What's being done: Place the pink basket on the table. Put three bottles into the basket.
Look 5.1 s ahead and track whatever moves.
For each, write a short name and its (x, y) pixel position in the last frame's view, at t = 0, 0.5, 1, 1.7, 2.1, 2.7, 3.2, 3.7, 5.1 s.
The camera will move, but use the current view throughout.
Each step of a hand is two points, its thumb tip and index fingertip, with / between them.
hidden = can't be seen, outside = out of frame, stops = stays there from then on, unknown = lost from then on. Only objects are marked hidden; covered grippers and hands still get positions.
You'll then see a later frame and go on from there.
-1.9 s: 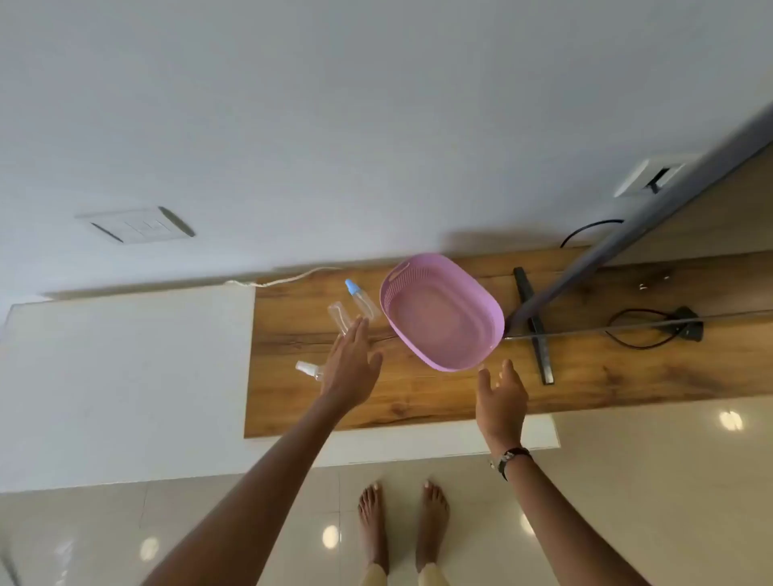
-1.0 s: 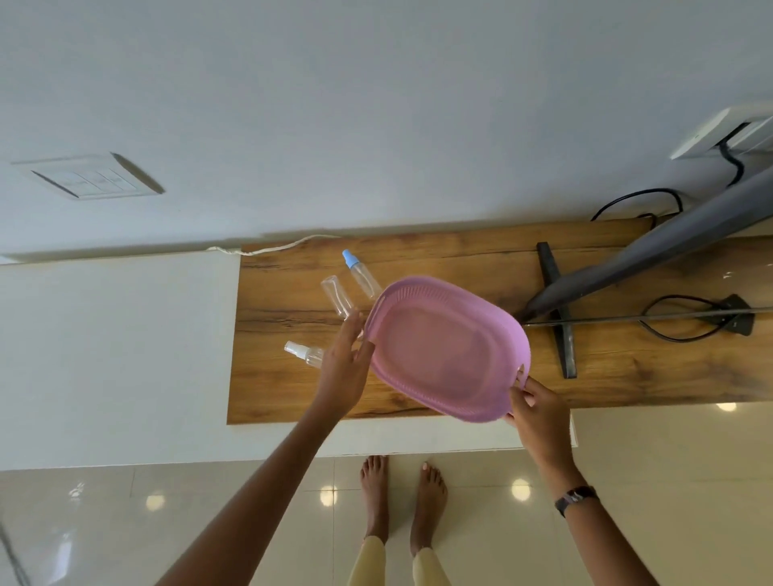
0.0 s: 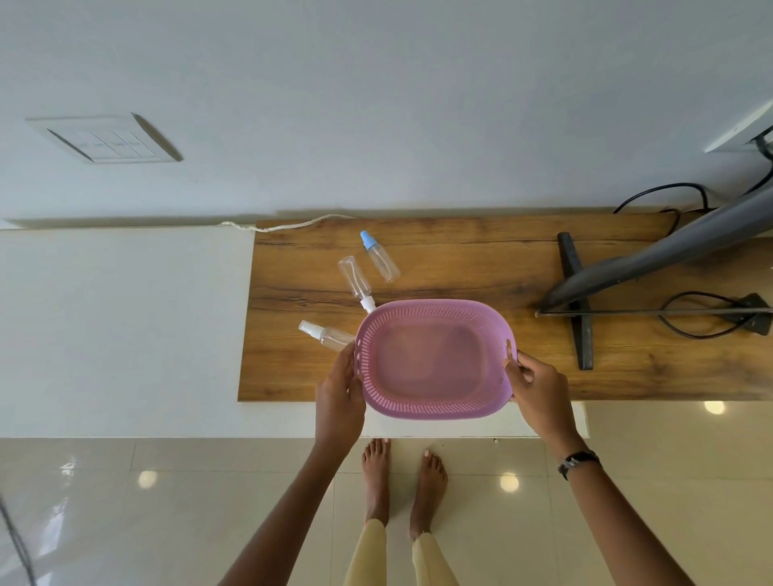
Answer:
clear spray bottle with white cap: (327, 335) (327, 335) (314, 332) (367, 303) (399, 352) (394, 356) stops
clear spray bottle with white cap: (356, 282) (356, 282) (356, 282) (356, 282) (356, 282) (356, 282) (356, 282) (355, 279) (438, 359)
left hand: (360, 370)/(361, 340) (322, 363)/(312, 350) (298, 350)/(295, 348) (345, 325)/(362, 306) (367, 365)/(371, 334) (370, 368)/(369, 333) (350, 327)/(338, 297) (335, 295)/(329, 286) (421, 395)/(415, 372)
right hand: (506, 363)/(503, 369) (368, 328)/(367, 304) (334, 326)/(330, 329) (356, 328)/(368, 283) (390, 366)/(392, 342) (390, 374)/(388, 338) (394, 287)/(388, 274) (357, 285)/(363, 276) (427, 365)/(435, 341)

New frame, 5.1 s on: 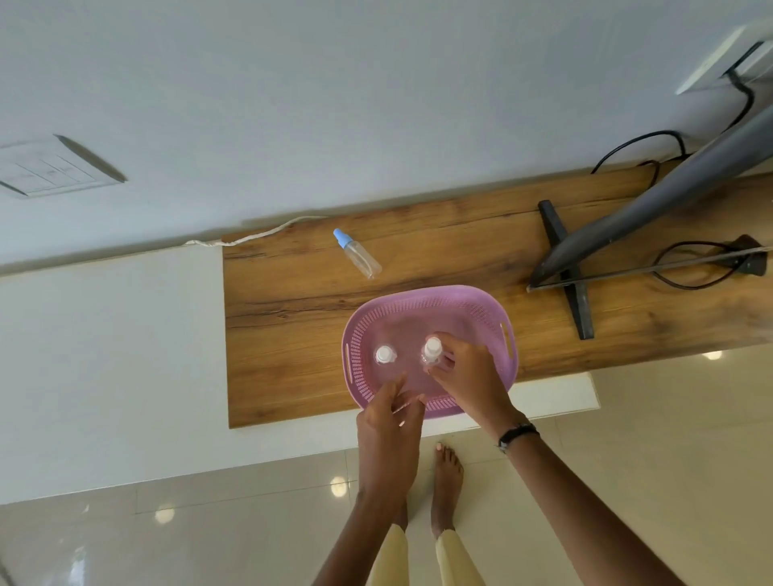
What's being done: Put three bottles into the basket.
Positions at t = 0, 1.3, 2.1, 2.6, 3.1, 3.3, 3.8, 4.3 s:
clear spray bottle with blue cap: (358, 254) (358, 254) (355, 249) (438, 284) (467, 341) (457, 343) stops
left hand: (419, 395)/(410, 371) (363, 304)/(359, 284) (325, 287)/(317, 274) (418, 321)/(419, 286) (465, 372)/(475, 340) (462, 367)/(468, 338) (454, 367)/(455, 343) (450, 377)/(454, 349)
right hand: (423, 361)/(427, 334) (392, 281)/(392, 260) (358, 263)/(364, 248) (424, 315)/(433, 271) (452, 347)/(458, 325) (443, 342)/(446, 338) (442, 343)/(445, 332) (454, 352)/(454, 324)

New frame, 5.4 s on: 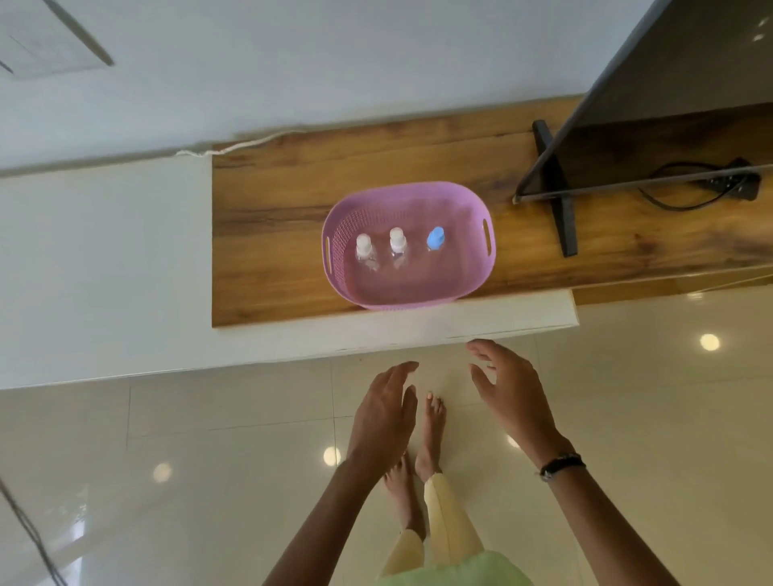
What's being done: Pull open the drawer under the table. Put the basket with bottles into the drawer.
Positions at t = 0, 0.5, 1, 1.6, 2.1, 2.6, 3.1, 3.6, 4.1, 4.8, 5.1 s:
white drawer: hidden (408, 354) (408, 354) (408, 367) (399, 370) (401, 378) (403, 404) (404, 423) (406, 424) (406, 431) (406, 431)
left hand: (412, 385)/(416, 360) (418, 393)/(415, 357) (434, 392)/(432, 355) (439, 402)/(435, 364) (401, 399)/(389, 361) (389, 416)/(390, 373) (397, 469)/(395, 426) (403, 524)/(398, 474) (403, 522)/(400, 474) (400, 493)/(391, 448) (357, 359)/(337, 330)
right hand: (470, 368)/(469, 342) (539, 362)/(562, 340) (540, 350)/(578, 316) (551, 367)/(579, 330) (439, 392)/(432, 362) (438, 388)/(429, 379) (446, 446)/(432, 427) (450, 507)/(442, 487) (451, 502)/(443, 488) (440, 469)/(440, 451) (491, 315)/(487, 314)

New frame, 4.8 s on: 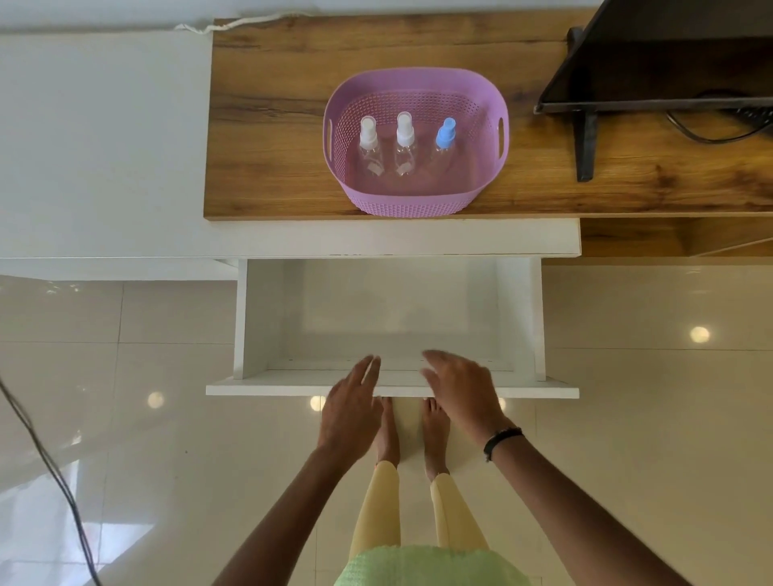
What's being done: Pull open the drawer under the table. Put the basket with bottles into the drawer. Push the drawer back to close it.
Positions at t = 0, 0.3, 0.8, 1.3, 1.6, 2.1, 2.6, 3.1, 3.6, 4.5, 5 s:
pink plastic basket: (415, 141) (415, 141) (416, 136) (413, 163) (408, 250) (408, 317) (394, 314) (392, 298) (390, 292) (387, 280) (387, 280)
left hand: (380, 389)/(376, 348) (350, 246)/(332, 216) (338, 159)/(350, 147) (332, 187)/(344, 178) (323, 273)/(341, 254) (341, 329)/(350, 320) (346, 326)/(347, 317) (352, 314)/(350, 311) (348, 310)/(346, 302) (365, 341)/(367, 322) (385, 415)/(390, 393)
right hand: (422, 371)/(424, 357) (495, 205)/(491, 209) (497, 148)/(493, 159) (504, 187)/(500, 207) (500, 269)/(492, 269) (488, 333)/(477, 344) (459, 341)/(458, 348) (445, 321)/(438, 322) (438, 311)/(434, 312) (418, 346)/(420, 323) (411, 404)/(405, 386)

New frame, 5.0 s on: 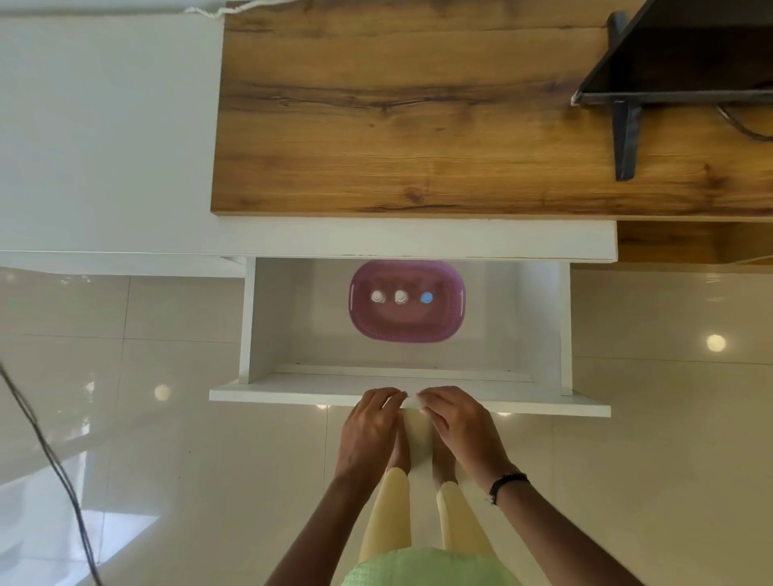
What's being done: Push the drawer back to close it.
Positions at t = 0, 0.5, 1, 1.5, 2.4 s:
white drawer: (407, 350) (407, 340) (407, 313) (408, 289) (412, 265)
left hand: (397, 429)/(404, 405) (389, 414)/(399, 398) (390, 362)/(400, 347) (395, 309)/(400, 298) (395, 260)/(397, 249)
right hand: (426, 418)/(420, 399) (428, 408)/(418, 392) (433, 358)/(421, 341) (432, 313)/(424, 294) (429, 255)/(424, 248)

